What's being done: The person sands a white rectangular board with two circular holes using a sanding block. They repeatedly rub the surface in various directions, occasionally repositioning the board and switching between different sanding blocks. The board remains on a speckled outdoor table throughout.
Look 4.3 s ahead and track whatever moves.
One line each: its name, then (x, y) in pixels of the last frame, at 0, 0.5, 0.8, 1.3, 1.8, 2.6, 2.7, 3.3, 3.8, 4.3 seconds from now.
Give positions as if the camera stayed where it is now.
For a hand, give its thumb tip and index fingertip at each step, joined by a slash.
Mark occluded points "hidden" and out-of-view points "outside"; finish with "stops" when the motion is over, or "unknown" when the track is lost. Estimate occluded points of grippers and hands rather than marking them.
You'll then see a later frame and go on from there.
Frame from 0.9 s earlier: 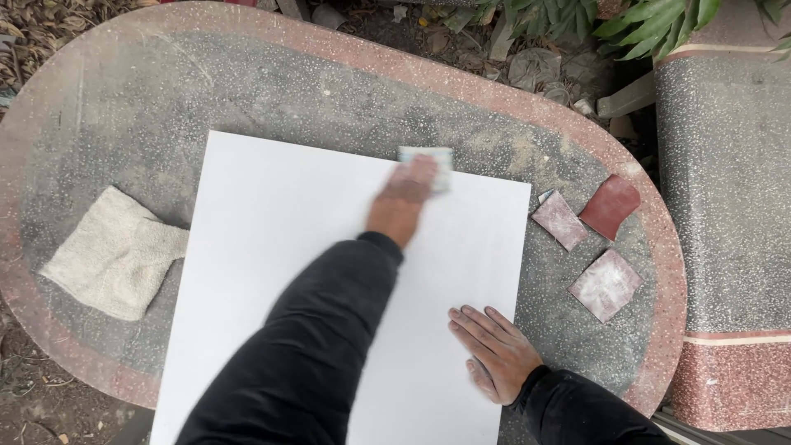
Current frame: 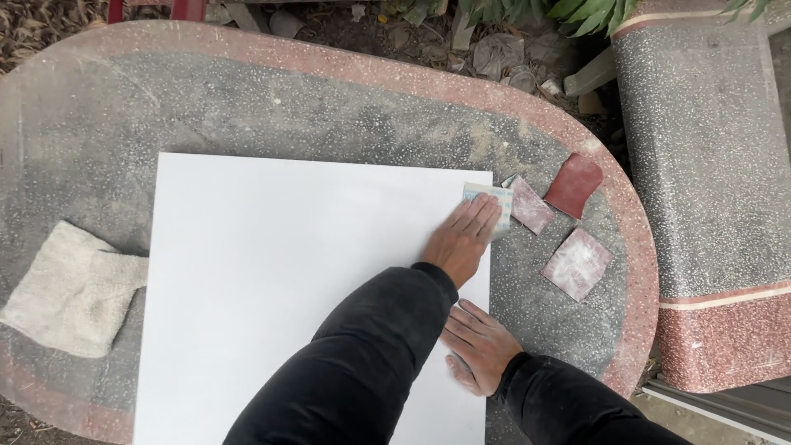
pale blue-and-white sanding pad: (487, 208) (484, 178) (380, 177) (249, 165) (197, 154) (274, 227) (231, 191) (244, 175) (255, 228) (306, 355)
left hand: (484, 238)/(499, 207) (487, 203)/(495, 174) (367, 200)/(391, 172) (264, 190)/(256, 160) (223, 172)/(201, 148) (285, 250)/(282, 225) (251, 212)/(237, 181) (259, 205)/(256, 171) (282, 254)/(265, 224) (314, 398)/(315, 355)
right hand: (449, 355)/(435, 329) (449, 359)/(431, 330) (447, 359)/(424, 325) (448, 359)/(427, 324) (446, 358)/(428, 321) (422, 263)/(416, 238) (421, 239)/(427, 197) (418, 257)/(422, 214) (423, 247)/(425, 206) (422, 244)/(421, 205)

